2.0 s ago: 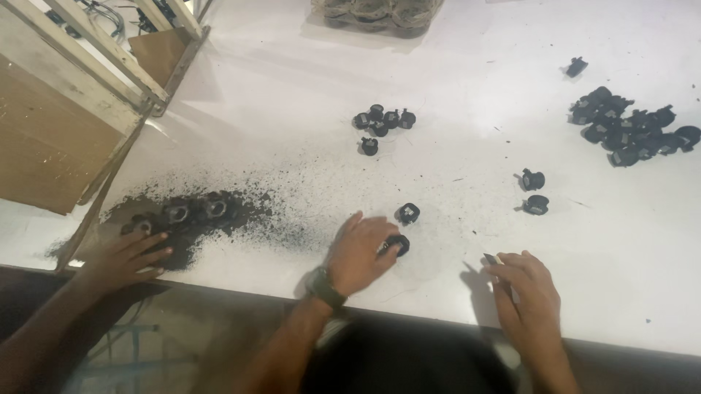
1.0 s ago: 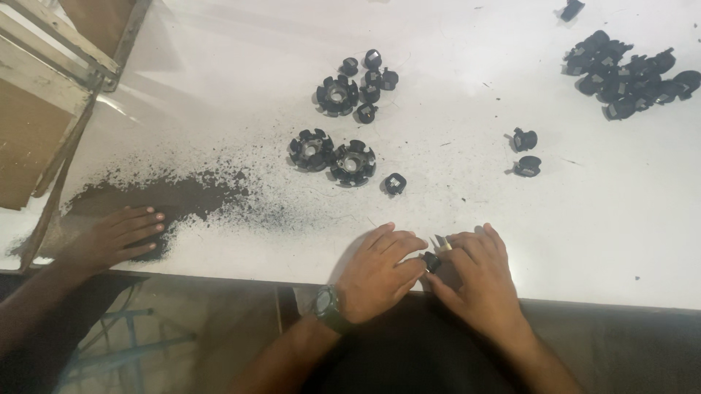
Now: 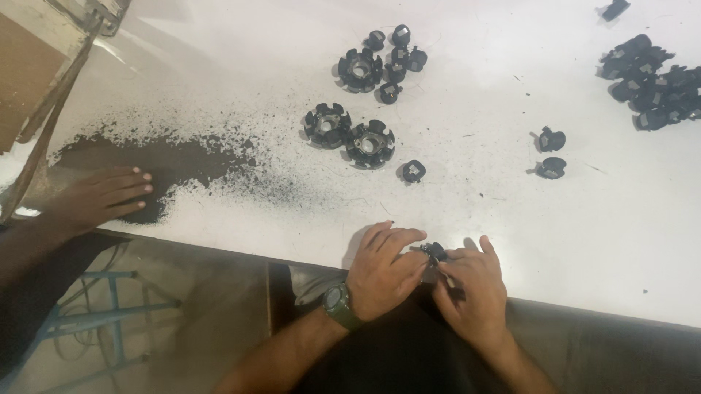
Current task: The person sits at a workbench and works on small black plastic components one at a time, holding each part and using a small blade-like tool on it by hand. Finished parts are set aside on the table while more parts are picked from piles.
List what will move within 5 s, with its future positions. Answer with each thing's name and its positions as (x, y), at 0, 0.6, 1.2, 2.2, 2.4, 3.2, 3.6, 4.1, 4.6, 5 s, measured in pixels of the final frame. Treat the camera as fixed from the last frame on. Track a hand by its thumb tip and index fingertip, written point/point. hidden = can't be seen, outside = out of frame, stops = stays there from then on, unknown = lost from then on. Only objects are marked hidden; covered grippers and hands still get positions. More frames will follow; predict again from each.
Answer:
small blade with yellow taped handle: (445, 270) (444, 273) (443, 277) (463, 243) (451, 233) (446, 238) stops
left hand: (420, 268)/(422, 258) (425, 262)/(423, 257) (419, 259)/(419, 253) (398, 243)/(394, 217) (415, 261)/(430, 224) (411, 260)/(413, 256) (419, 256)/(419, 251) (421, 268)/(425, 260) (414, 250)/(412, 247) (409, 257)/(408, 253)
right hand: (440, 278)/(444, 265) (439, 276)/(444, 264) (437, 278)/(441, 269) (455, 265)/(456, 251) (438, 266)/(448, 241) (434, 269)/(444, 244) (434, 271)/(443, 246) stops

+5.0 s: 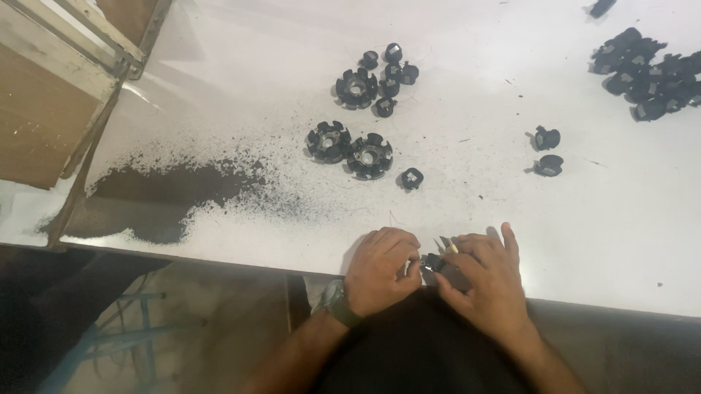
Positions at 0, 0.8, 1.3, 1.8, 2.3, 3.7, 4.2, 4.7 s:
small blade with yellow taped handle: (450, 246) (448, 246) (448, 246) (449, 266) (437, 278) (515, 228) (489, 222) (446, 235)
small black plastic bobbin: (432, 263) (431, 261) (428, 262) (428, 261) (429, 258) (535, 148) stops
small black plastic bobbin: (411, 178) (411, 178) (411, 178) (411, 178) (411, 178) (407, 176) (444, 233) (427, 255)
left hand: (413, 262)/(412, 258) (409, 265)/(409, 260) (405, 265)/(404, 260) (413, 275)/(407, 256) (413, 269)/(408, 265) (406, 191)/(384, 195) (443, 249)/(447, 223) (402, 253)/(409, 223)
right hand: (440, 278)/(445, 255) (438, 277)/(446, 257) (437, 277)/(444, 256) (447, 277)/(451, 265) (431, 279)/(435, 265) (517, 237)/(528, 224) (480, 255)/(483, 232) (437, 273)/(441, 242)

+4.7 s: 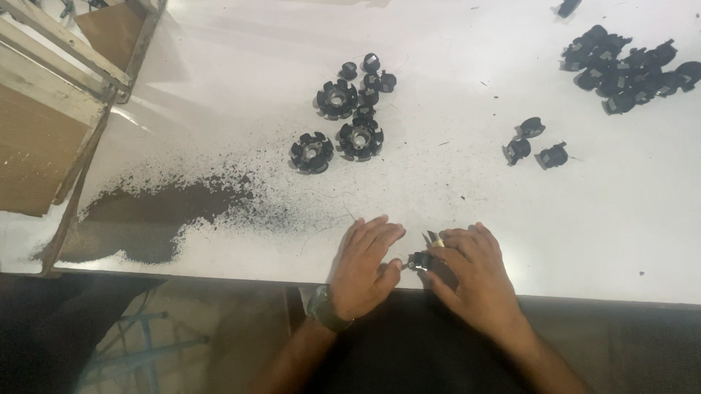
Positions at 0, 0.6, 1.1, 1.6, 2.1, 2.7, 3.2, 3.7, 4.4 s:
small blade with yellow taped handle: (436, 241) (437, 242) (439, 244) (450, 254) (438, 271) (441, 273) (434, 272) (436, 277) (435, 284)
left hand: (394, 261)/(399, 231) (411, 265)/(408, 263) (384, 289)/(380, 281) (413, 275)/(411, 257) (414, 274)/(409, 258) (421, 270)/(415, 258) (411, 268)/(409, 259) (415, 271)/(415, 267) (411, 265)/(410, 261)
right hand: (429, 278)/(432, 247) (431, 280)/(434, 250) (429, 277)/(438, 253) (444, 272)/(446, 263) (433, 276)/(441, 263) (439, 274)/(443, 261) (429, 275)/(435, 264) (427, 278)/(431, 265) (430, 280)/(433, 274)

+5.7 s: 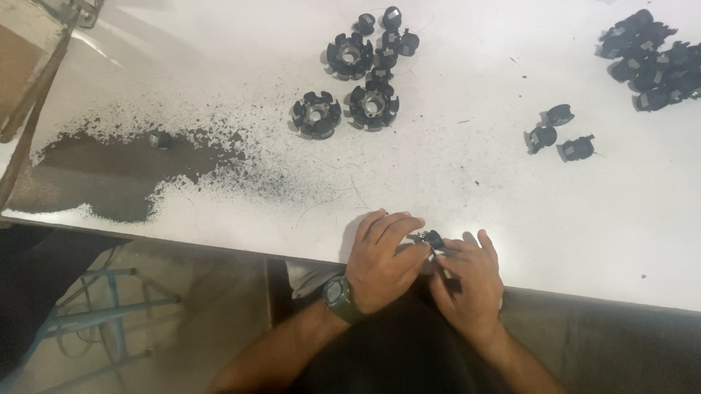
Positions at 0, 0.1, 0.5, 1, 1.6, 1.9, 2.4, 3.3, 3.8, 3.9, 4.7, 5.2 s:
small blade with yellow taped handle: (442, 265) (443, 265) (443, 266) (442, 266) (444, 275) (443, 269) (444, 269) (451, 221) (448, 228) (447, 228) (447, 231) (442, 266)
left hand: (425, 253)/(423, 249) (421, 249)/(417, 248) (416, 251)/(418, 246) (425, 251)/(424, 248) (416, 250)/(416, 243) (415, 252)/(416, 245) (416, 252)/(417, 244) (413, 249)/(412, 220) (406, 246)/(405, 239) (406, 251)/(406, 246) (407, 250)/(403, 245) (416, 254)/(411, 251)
right hand: (435, 267)/(442, 257) (435, 267)/(442, 257) (437, 267)/(443, 258) (436, 267)/(443, 258) (436, 270)/(442, 266) (438, 266)/(443, 262) (440, 263)/(443, 257) (432, 254)/(442, 230) (429, 257)/(442, 236) (429, 258)/(442, 237) (432, 260)/(440, 237) (437, 265)/(446, 253)

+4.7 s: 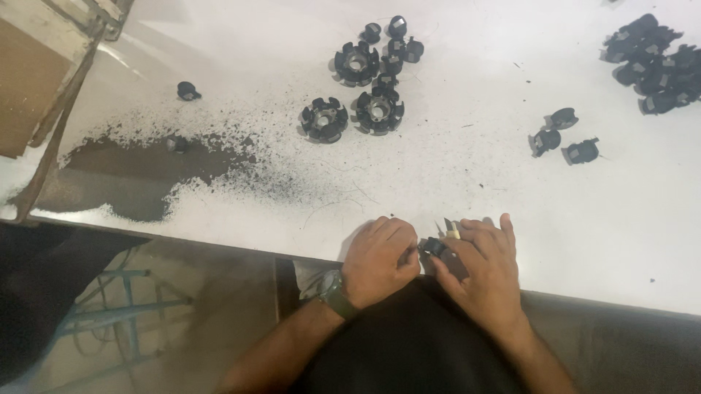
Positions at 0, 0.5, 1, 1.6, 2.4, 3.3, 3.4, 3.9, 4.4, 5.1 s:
small blade with yellow taped handle: (452, 232) (447, 266) (451, 271) (452, 272) (445, 214) (440, 172) (372, 237) (466, 220) (427, 213) (433, 214)
small black plastic bobbin: (434, 247) (440, 245) (441, 246) (442, 246) (434, 235) (597, 94) stops
black toothed stator ring: (356, 63) (356, 63) (356, 63) (356, 63) (356, 63) (356, 63) (356, 63) (356, 63) (351, 56) (303, 143)
black toothed stator ring: (378, 111) (378, 111) (378, 111) (378, 111) (378, 111) (378, 111) (378, 111) (374, 102) (408, 234) (416, 232)
left hand: (412, 251)/(408, 245) (422, 255)/(416, 252) (420, 254)/(416, 254) (421, 255)/(418, 252) (395, 240)/(393, 237) (280, 199)/(268, 181) (308, 193)/(296, 167) (404, 117)/(367, 59) (377, 102)/(361, 37) (317, 156)/(303, 142)
right hand: (438, 261)/(446, 238) (443, 267)/(451, 254) (446, 269)/(450, 258) (443, 266)/(447, 257) (434, 251)/(440, 222) (429, 230)/(430, 187) (381, 288)/(368, 243) (485, 237)/(467, 225) (415, 247)/(427, 222) (413, 258)/(428, 219)

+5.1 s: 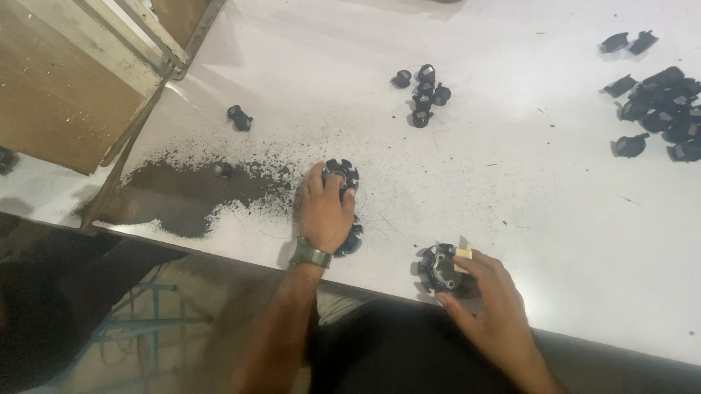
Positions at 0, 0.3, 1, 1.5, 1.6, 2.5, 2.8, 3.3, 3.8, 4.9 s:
small blade with yellow taped handle: (463, 254) (516, 263) (479, 261) (487, 263) (484, 262) (493, 277) (482, 298) (479, 298) (479, 295) (478, 292)
black toothed stator ring: (446, 270) (443, 272) (453, 282) (455, 281) (454, 280) (458, 283) (457, 286) (455, 284) stops
left hand: (351, 191)/(340, 178) (388, 198)/(356, 160) (453, 283)/(446, 264) (452, 279)/(442, 271) (460, 286)/(450, 276) (456, 282)/(455, 269) (455, 283)/(451, 274) (452, 279)/(451, 272) (456, 279)/(451, 274) (444, 265)/(441, 258)
right hand: (443, 296)/(459, 258) (506, 284)/(511, 267) (475, 280)/(482, 271) (482, 279)/(488, 272) (480, 279)/(487, 271) (487, 285)/(507, 275) (474, 300)/(488, 289) (470, 297)/(477, 284) (472, 292)/(476, 282) (474, 288)/(480, 278)

